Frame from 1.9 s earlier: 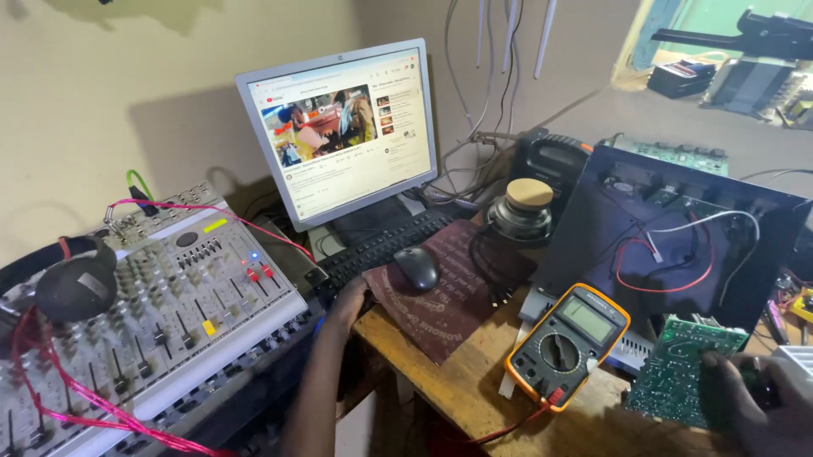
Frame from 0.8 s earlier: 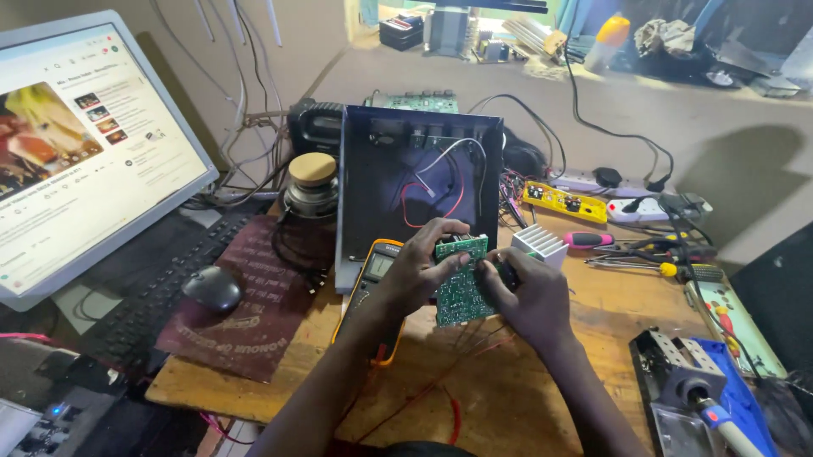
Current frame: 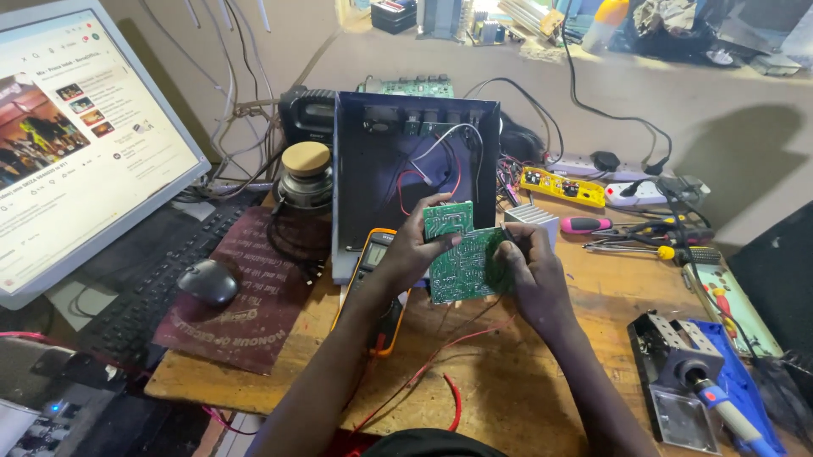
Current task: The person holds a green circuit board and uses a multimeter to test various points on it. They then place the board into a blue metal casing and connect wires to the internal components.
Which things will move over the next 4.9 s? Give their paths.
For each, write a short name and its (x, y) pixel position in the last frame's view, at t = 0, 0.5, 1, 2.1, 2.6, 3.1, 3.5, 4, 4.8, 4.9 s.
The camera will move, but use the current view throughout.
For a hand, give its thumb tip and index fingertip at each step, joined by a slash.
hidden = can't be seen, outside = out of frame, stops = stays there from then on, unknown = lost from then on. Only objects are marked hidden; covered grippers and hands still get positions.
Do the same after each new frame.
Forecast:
green circuit board with heatsink: (479, 260) (485, 260) (498, 258) (502, 224) (518, 243) (493, 239) (474, 253) (465, 248) (472, 240) (478, 235)
black multimeter probe: hidden (553, 234) (596, 241) hidden hidden hidden hidden (518, 228) (543, 224) (540, 222)
left hand: (460, 242)/(451, 197) (474, 241)/(466, 206) (482, 237)/(465, 204) (457, 211)/(451, 209) (498, 241)/(471, 213) (505, 215)/(493, 191) (478, 218)/(494, 219) (467, 218)/(485, 209) (430, 199)/(508, 200) (447, 186)/(516, 192)
right hand: (507, 244)/(508, 231) (552, 241)/(548, 221) (596, 244)/(594, 222) (519, 239)/(528, 262) (535, 239)/(550, 262) (481, 252)/(503, 261) (504, 249)/(477, 233) (526, 236)/(499, 223) (553, 232)/(536, 223) (549, 229)/(538, 223)

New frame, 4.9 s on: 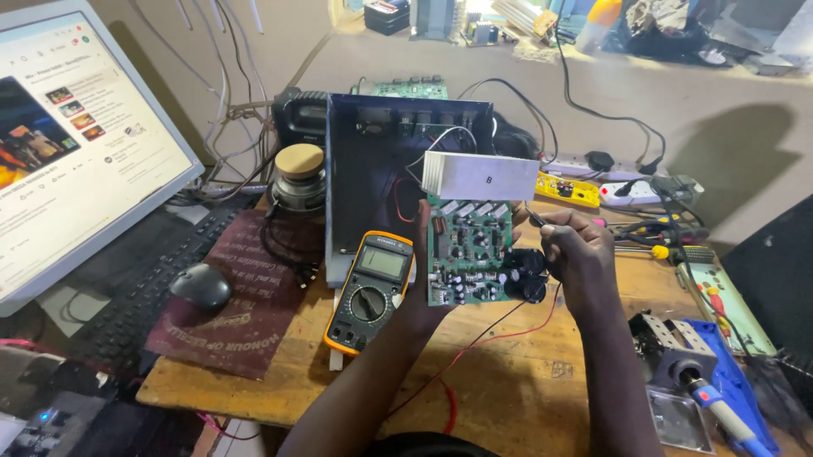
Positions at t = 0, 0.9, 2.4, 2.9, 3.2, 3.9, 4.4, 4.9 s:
green circuit board with heatsink: (475, 235) (480, 243) (471, 237) (457, 222) (486, 215) (584, 197) (574, 195) (589, 220)
left hand: (443, 186)/(513, 191) (430, 188)/(511, 205) (414, 187)/(483, 187) (448, 189)/(472, 174) (473, 190)/(451, 173) (525, 237)/(489, 189) (539, 258)/(526, 222) (540, 264)/(518, 217)
right hand: (547, 229)/(536, 222) (558, 227)/(546, 216) (563, 256)/(553, 240) (506, 268)/(505, 231) (486, 290)/(492, 227) (555, 256)/(564, 259) (541, 259)/(550, 260) (557, 256)/(562, 269)

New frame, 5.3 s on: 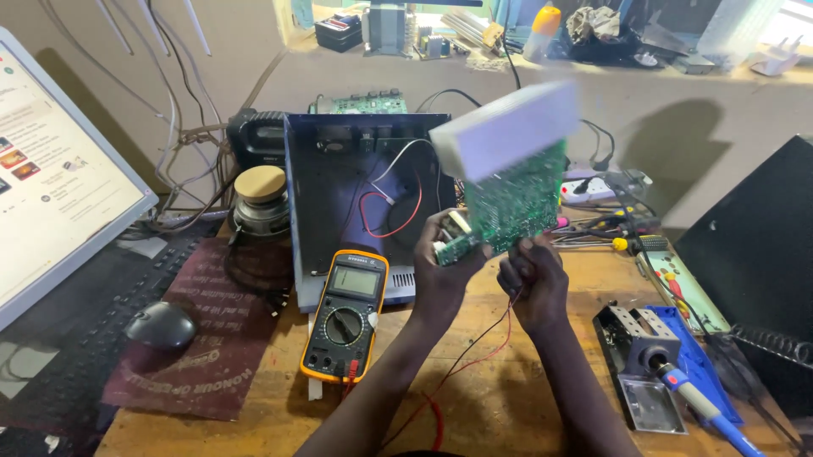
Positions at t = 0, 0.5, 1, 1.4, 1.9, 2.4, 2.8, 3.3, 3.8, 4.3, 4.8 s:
green circuit board with heatsink: (511, 184) (470, 175) (470, 179) (477, 183) (485, 190) (476, 187) (468, 186) (469, 187) (476, 189) (485, 190) (486, 190)
black multimeter probe: hidden (528, 234) (477, 253) (481, 256) (483, 258) (476, 252) (479, 255) (478, 256) (483, 260) stops
red multimeter probe: hidden hidden hidden hidden hidden hidden (526, 252) (518, 246) (512, 246) (494, 245) (494, 244)
left hand: (491, 248)/(463, 216) (459, 240)/(434, 220) (460, 244)/(437, 214) (463, 249)/(440, 216) (466, 256)/(446, 217) (466, 246)/(441, 219) (461, 244)/(436, 225) (463, 244)/(438, 226) (469, 247)/(444, 225) stops
right hand: (525, 244)/(530, 255) (531, 246)/(524, 216) (476, 259)/(481, 252) (487, 258)/(487, 254) (486, 260)/(488, 254) (486, 257)/(500, 238) (527, 261)/(533, 231) (506, 255)/(500, 242) (512, 251)/(518, 234) (490, 248)/(497, 241) (489, 250)/(497, 241)

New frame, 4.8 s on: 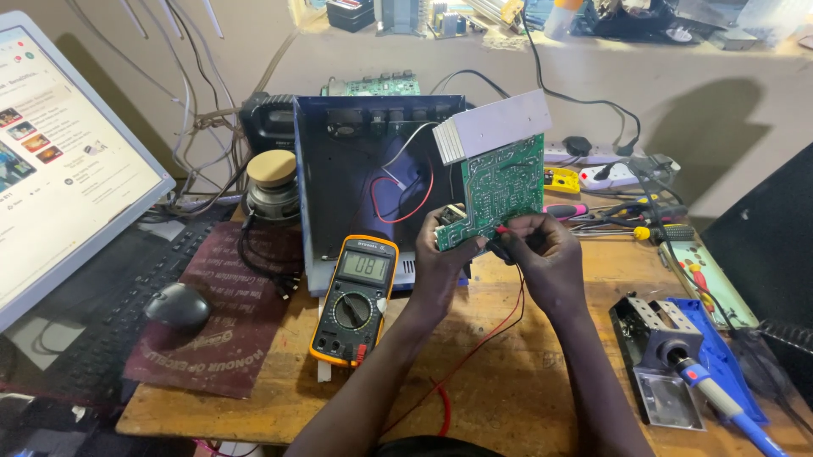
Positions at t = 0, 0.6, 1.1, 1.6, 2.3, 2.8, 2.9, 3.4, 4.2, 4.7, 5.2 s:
green circuit board with heatsink: (502, 174) (503, 177) (504, 178) (504, 177) (493, 174) (524, 200) (519, 196) (483, 167) (494, 175) (496, 179) (503, 181)
red multimeter probe: (508, 230) (507, 232) (501, 235) (498, 235) (507, 252) hidden hidden hidden (538, 228) (533, 225) (509, 231)
left hand: (488, 236)/(463, 208) (490, 240)/(465, 212) (490, 240)/(465, 212) (493, 242)/(466, 209) (480, 236)/(451, 204) (479, 253)/(467, 206) (481, 249)/(463, 203) (473, 226)/(448, 204) (477, 233)/(451, 205) (478, 235)/(456, 212) (483, 239)/(460, 210)
right hand: (504, 236)/(511, 227) (501, 234)/(513, 229) (496, 237)/(508, 231) (494, 239)/(508, 232) (485, 258)/(484, 249) (493, 244)/(489, 252) (495, 242)/(488, 248) (497, 238)/(488, 245) (527, 234)/(524, 231) (535, 230)/(538, 209) (498, 239)/(523, 214)

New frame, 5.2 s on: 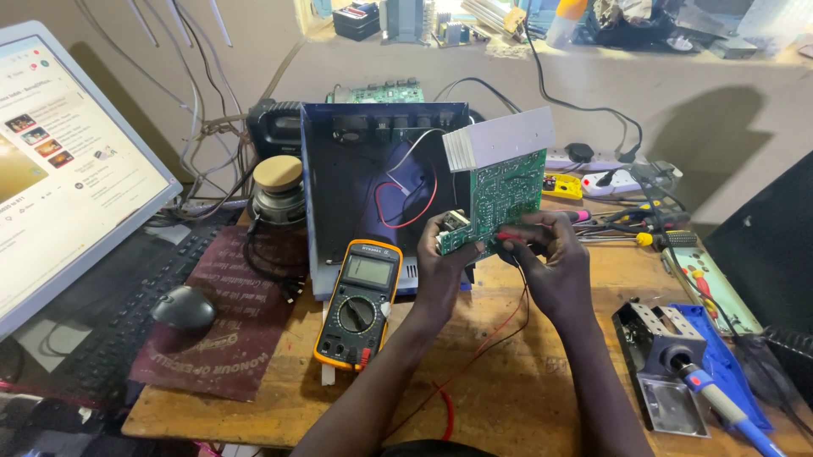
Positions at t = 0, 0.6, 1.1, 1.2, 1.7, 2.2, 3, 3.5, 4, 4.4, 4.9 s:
green circuit board with heatsink: (504, 187) (507, 188) (506, 186) (506, 187) (507, 186) (494, 190) (546, 218) (533, 222) (519, 254) (512, 258) (523, 243)
red multimeter probe: (511, 236) (506, 238) (508, 238) (509, 238) (507, 239) (512, 259) hidden hidden hidden (537, 262) hidden
left hand: (485, 244)/(462, 215) (487, 244)/(464, 214) (488, 246)/(466, 218) (491, 248)/(467, 217) (491, 247)/(467, 217) (480, 243)/(454, 214) (508, 250)/(507, 206) (512, 246)/(484, 219) (508, 247)/(483, 226) (504, 242)/(479, 216) (518, 252)/(501, 227)
right hand: (500, 244)/(524, 220) (503, 244)/(522, 225) (503, 244)/(519, 226) (504, 245)/(520, 226) (503, 245)/(516, 229) (490, 258)/(489, 254) (572, 219)/(565, 225) (563, 224)/(554, 228) (529, 235)/(539, 224) (500, 247)/(508, 237) (551, 235)/(546, 228)

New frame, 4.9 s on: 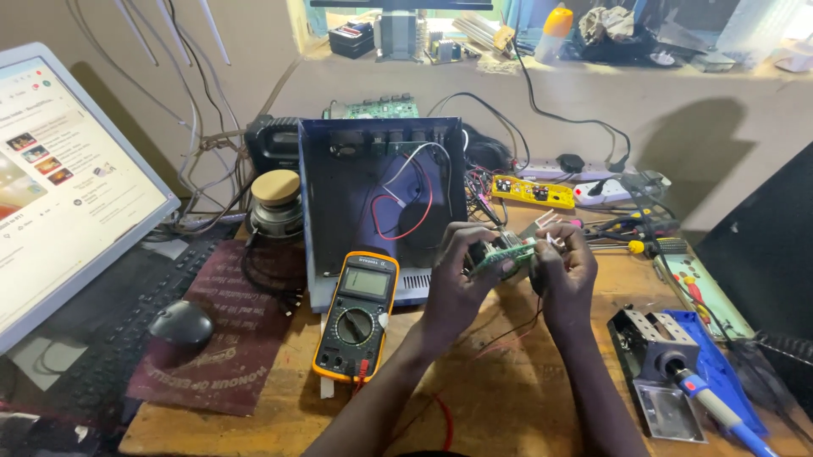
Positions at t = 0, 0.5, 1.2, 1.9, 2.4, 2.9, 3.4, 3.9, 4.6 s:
green circuit board with heatsink: (516, 251) (527, 235) (519, 236) (507, 219) (508, 208) (512, 212) (523, 215) (542, 227) (567, 230)
left hand: (511, 259)/(493, 235) (544, 261)/(525, 239) (463, 212)/(448, 214) (459, 226)/(459, 209) (467, 224)/(464, 205) (463, 227)/(464, 210) (490, 237)/(478, 216) (512, 273)/(484, 234) (517, 244)/(509, 224)
right hand: (543, 243)/(538, 236) (560, 243)/(548, 225) (576, 252)/(572, 237) (563, 259)/(558, 234) (571, 243)/(550, 225) (578, 242)/(558, 229) (599, 239)/(577, 250) (631, 237)/(602, 236) (633, 213)/(610, 236)

